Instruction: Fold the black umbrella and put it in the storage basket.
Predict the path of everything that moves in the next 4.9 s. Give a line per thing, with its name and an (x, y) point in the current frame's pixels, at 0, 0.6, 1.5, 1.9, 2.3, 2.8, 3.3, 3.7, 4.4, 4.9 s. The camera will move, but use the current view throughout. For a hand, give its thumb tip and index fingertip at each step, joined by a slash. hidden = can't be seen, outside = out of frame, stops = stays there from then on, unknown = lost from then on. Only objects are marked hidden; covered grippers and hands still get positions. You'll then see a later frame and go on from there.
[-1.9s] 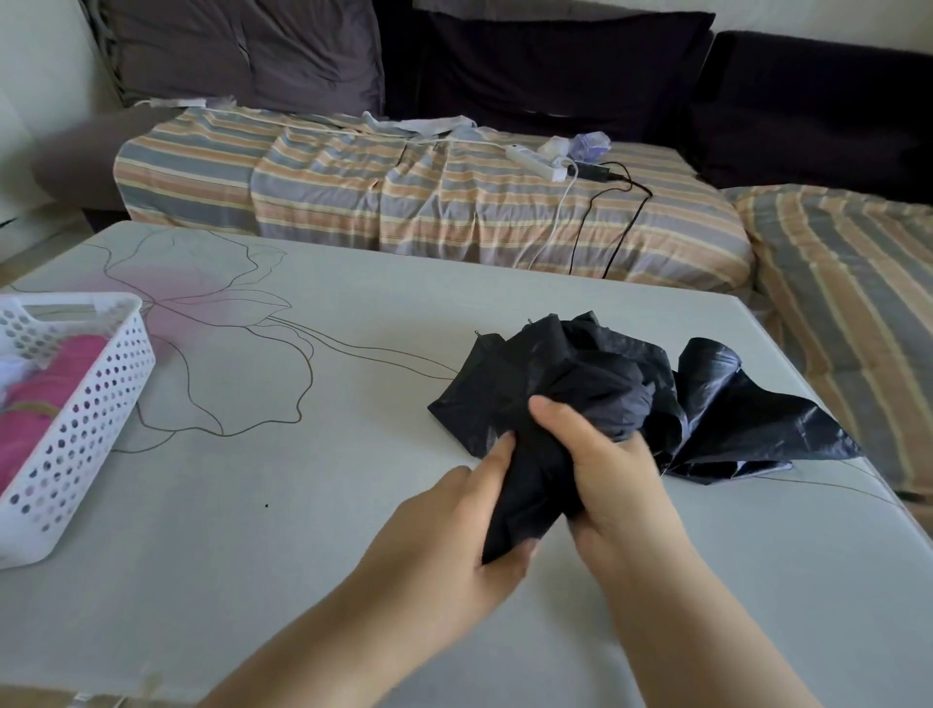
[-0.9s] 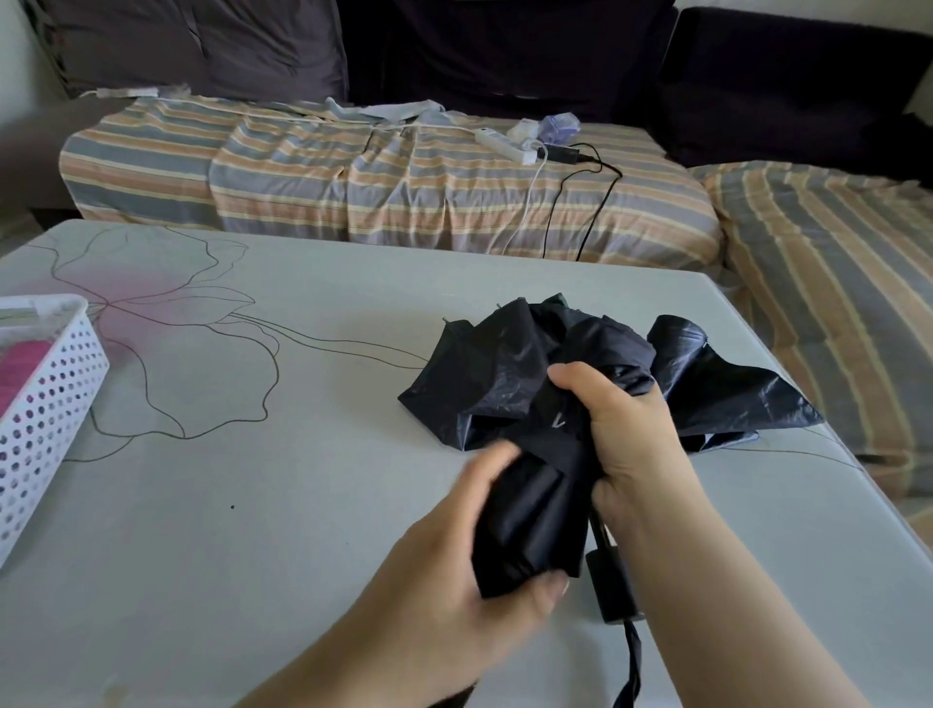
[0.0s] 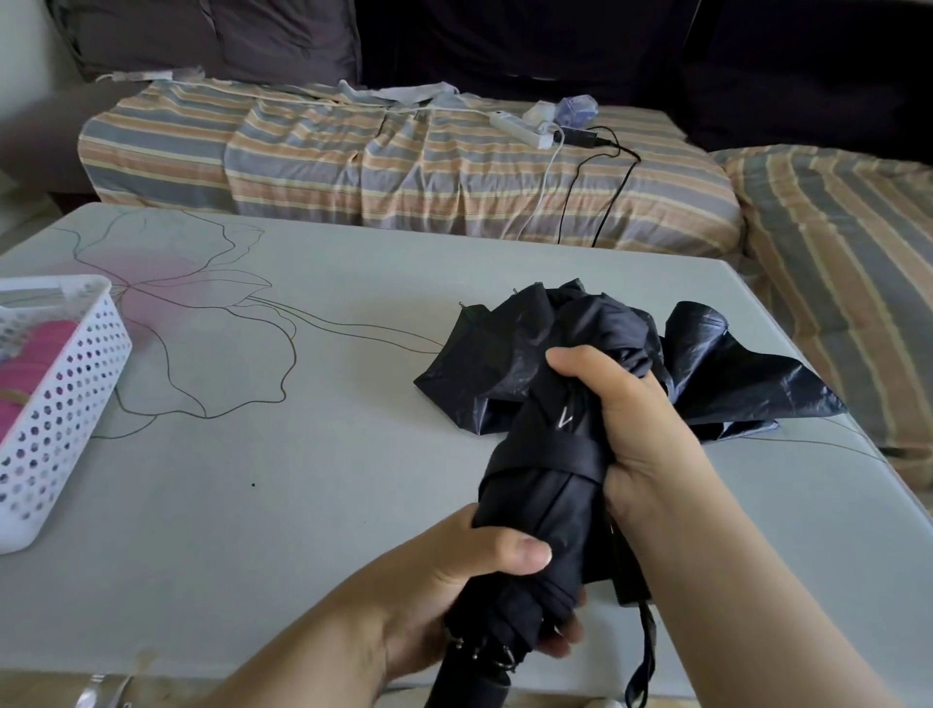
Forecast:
matte black folding umbrella: (542, 482) (536, 480) (482, 476) (488, 471) (452, 402) (442, 436) (445, 436) (453, 445) (486, 449) (556, 433)
left hand: (561, 574)/(600, 570) (565, 526)/(544, 554) (476, 413)/(509, 435) (503, 406)/(517, 480) (486, 408)/(441, 426) (494, 446)/(496, 421) (475, 465)/(464, 388) (477, 505)/(469, 398) (508, 447)/(503, 435) (593, 520)/(544, 448)
right hand: (533, 361)/(530, 337) (520, 355)/(531, 350) (496, 374)/(484, 365) (536, 337)/(494, 363) (443, 403)/(461, 394) (453, 405)/(509, 356) (471, 429)/(462, 418) (474, 416)/(481, 429) (496, 387)/(556, 336) (544, 370)/(550, 341)

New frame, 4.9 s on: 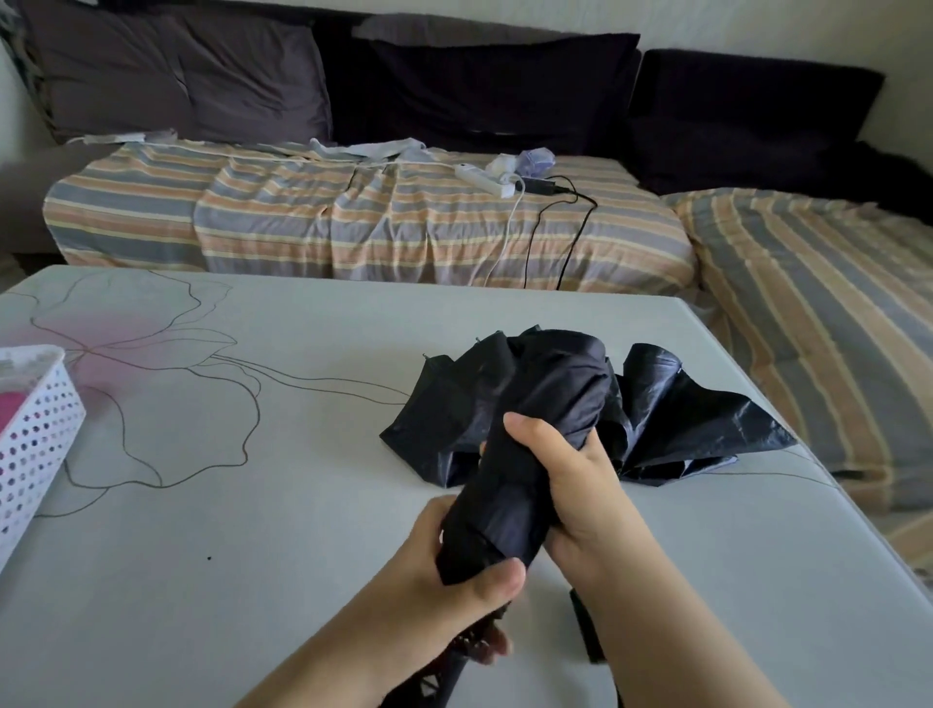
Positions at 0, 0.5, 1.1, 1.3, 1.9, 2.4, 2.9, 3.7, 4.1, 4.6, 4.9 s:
matte black folding umbrella: (503, 496) (552, 498) (626, 528) hidden hidden outside outside stops
shiny black umbrella with green lining: (605, 416) (605, 416) (605, 416) (605, 416) (605, 416) (605, 416) (605, 416) (530, 379) (464, 355) (487, 339) (590, 346)
left hand: (541, 585)/(501, 505) (549, 566)/(503, 491) (483, 523)/(488, 498) (397, 515)/(418, 413) outside outside (272, 456)/(256, 418) (492, 472)/(525, 502) (420, 452)/(489, 499) (475, 502)/(464, 557) (546, 527)/(521, 595)
right hand: (497, 426)/(504, 395) (523, 412)/(553, 386) (567, 376)/(589, 372) (498, 315)/(526, 313) outside (37, 413)/(19, 452) (377, 454)/(400, 422) (507, 469)/(507, 492) (432, 454)/(430, 476) (619, 320)/(652, 308) (533, 404)/(558, 297)

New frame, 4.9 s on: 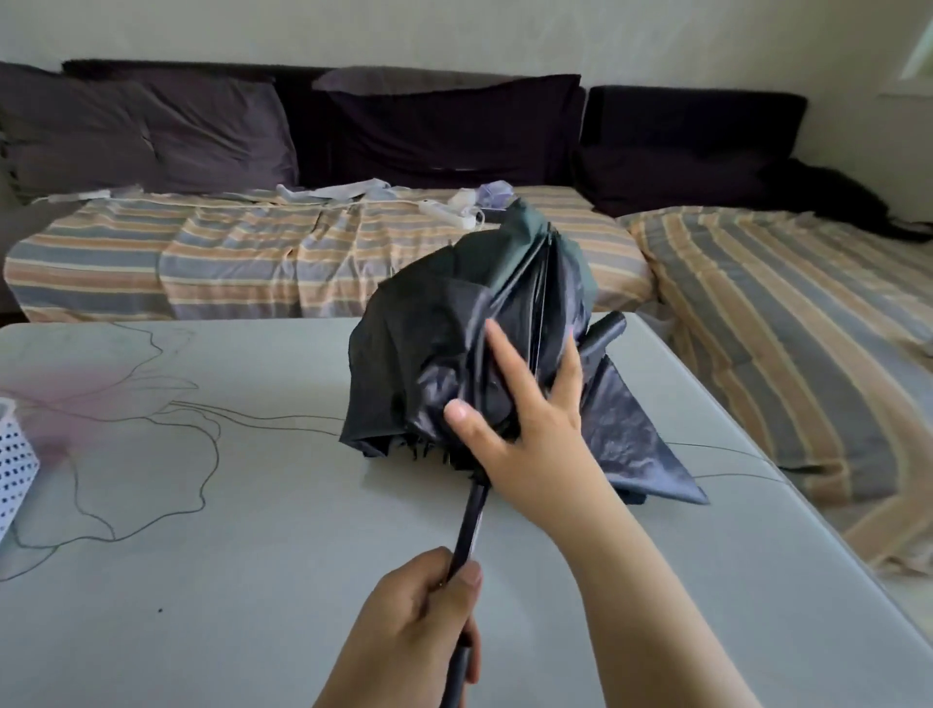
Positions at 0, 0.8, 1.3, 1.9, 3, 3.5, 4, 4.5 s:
shiny black umbrella with green lining: (493, 365) (537, 371) (578, 376) (562, 379) (488, 387) (499, 404) (475, 408) (479, 411)
left hand: (477, 543)/(456, 614) (529, 610)/(514, 663) (537, 604)/(496, 649) (545, 614)/(491, 506) (456, 555)/(478, 502) (471, 573)/(504, 486) (458, 549)/(362, 425) (426, 517)/(437, 472)
right hand: (445, 423)/(471, 322) (514, 412)/(650, 313) (506, 416)/(653, 303) (568, 413)/(657, 355) (432, 441)/(530, 379) (478, 447)/(530, 401) (462, 450)/(489, 403) (453, 456)/(475, 413)

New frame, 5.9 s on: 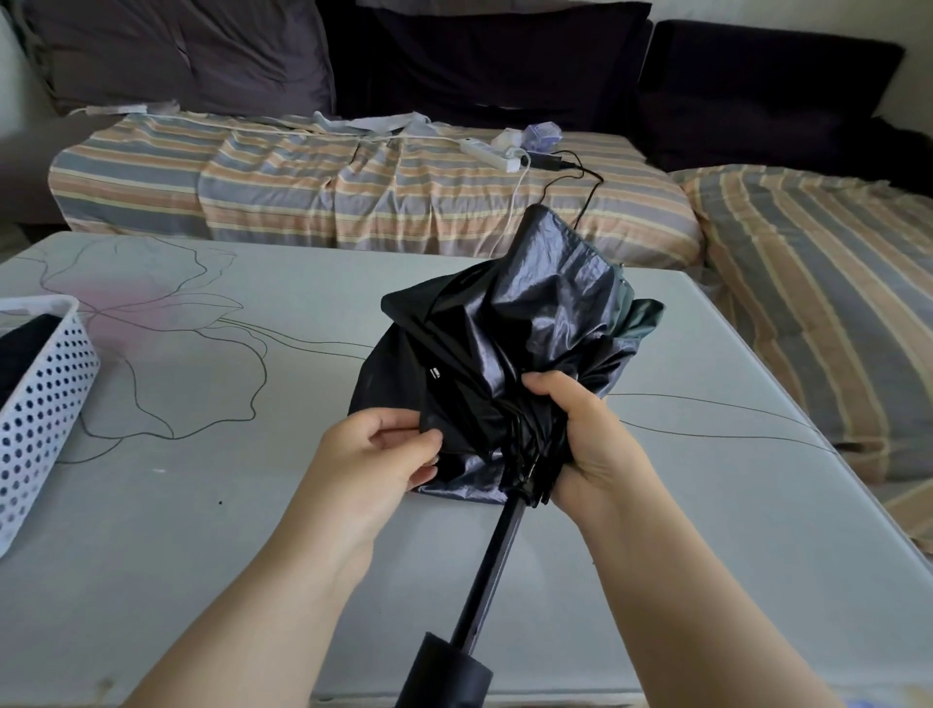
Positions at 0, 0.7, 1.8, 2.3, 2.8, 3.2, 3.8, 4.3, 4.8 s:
shiny black umbrella with green lining: (507, 365) (490, 378) (496, 362) (481, 371) (474, 376) (494, 372) (472, 380) (549, 349) (562, 352)
left hand: (437, 434)/(435, 423) (360, 371)/(374, 379) (428, 409)/(451, 410) (482, 475)/(478, 473) (499, 482)/(500, 453) (469, 451)/(459, 436) (472, 485)/(478, 461) (493, 479)/(485, 420) (534, 463)/(527, 412)
right hand: (508, 382)/(503, 362) (505, 411)/(489, 402) (505, 395)/(480, 387) (470, 405)/(478, 397) (457, 417)/(468, 389) (485, 411)/(481, 380) (433, 430)/(459, 375) (518, 367)/(506, 353) (536, 371)/(521, 365)

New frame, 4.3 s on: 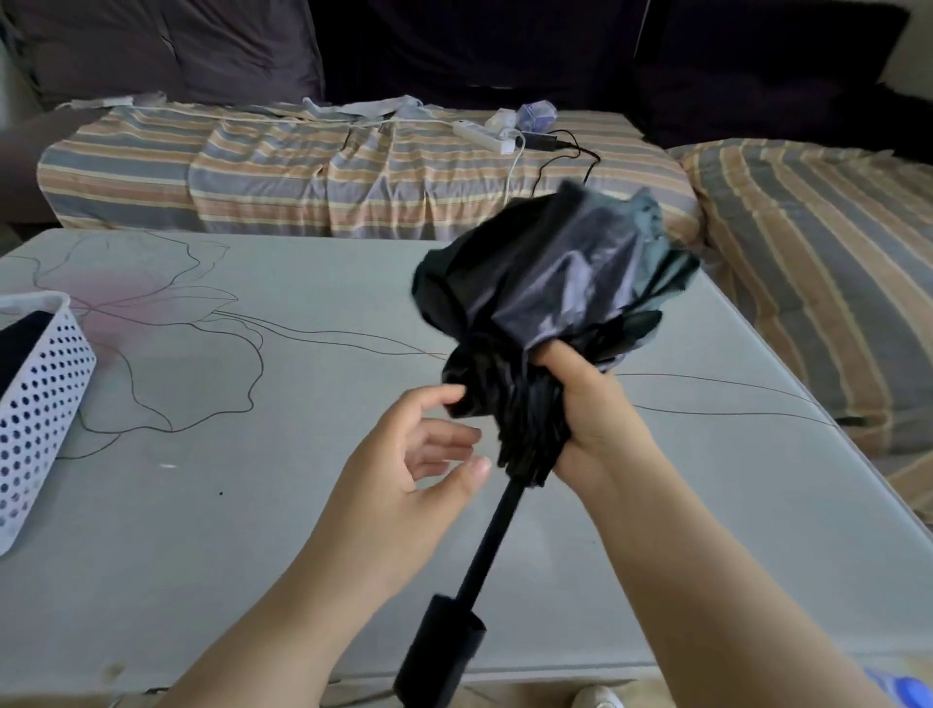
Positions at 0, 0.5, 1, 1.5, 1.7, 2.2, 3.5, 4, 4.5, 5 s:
shiny black umbrella with green lining: (542, 328) (557, 332) (505, 354) (451, 379) (439, 413) (526, 344) (581, 299) (587, 294) (573, 299) (568, 293)
left hand: (488, 460)/(478, 401) (529, 444)/(522, 393) (494, 366)/(470, 360) (438, 367)/(443, 379) (452, 390)/(449, 395) (425, 390)/(412, 409) (507, 506)/(487, 512) (522, 480)/(489, 496) (519, 442)/(542, 495) (500, 436)/(517, 488)
right hand: (512, 347)/(500, 335) (531, 352)/(516, 347) (472, 386)/(464, 353) (405, 442)/(397, 401) (388, 480)/(392, 433) (482, 374)/(470, 359) (524, 331)/(535, 315) (529, 322)/(540, 305) (528, 328)/(515, 306) (516, 326)/(519, 306)

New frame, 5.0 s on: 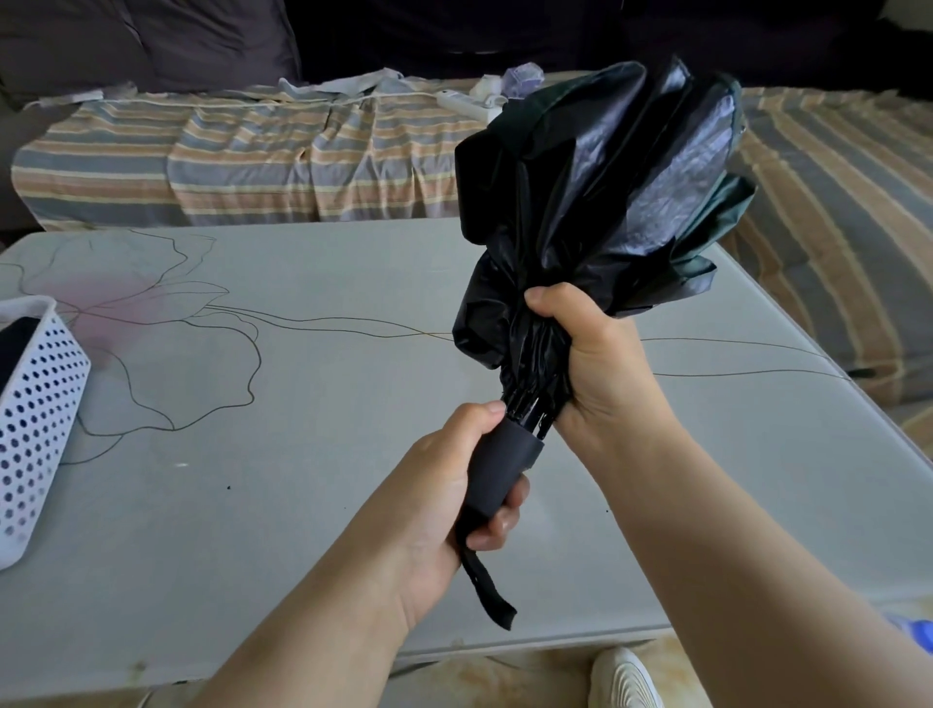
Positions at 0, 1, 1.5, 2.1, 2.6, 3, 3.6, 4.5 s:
shiny black umbrella with green lining: (569, 255) (582, 268) (539, 262) (466, 351) (429, 339) (408, 287) (379, 253) (396, 283)
left hand: (507, 411)/(528, 462) (515, 498)/(487, 479) (523, 478)/(505, 477) (499, 464)/(506, 469) (474, 462)/(469, 471) (464, 434)/(456, 432) (415, 414)/(398, 418) (433, 370)/(447, 406)
right hand: (516, 295)/(517, 274) (521, 314)/(531, 301) (490, 301)/(494, 268) (478, 348)/(492, 337) (453, 392)/(496, 275) (509, 318)/(512, 320) (587, 283)/(582, 275) (580, 281)/(565, 250)

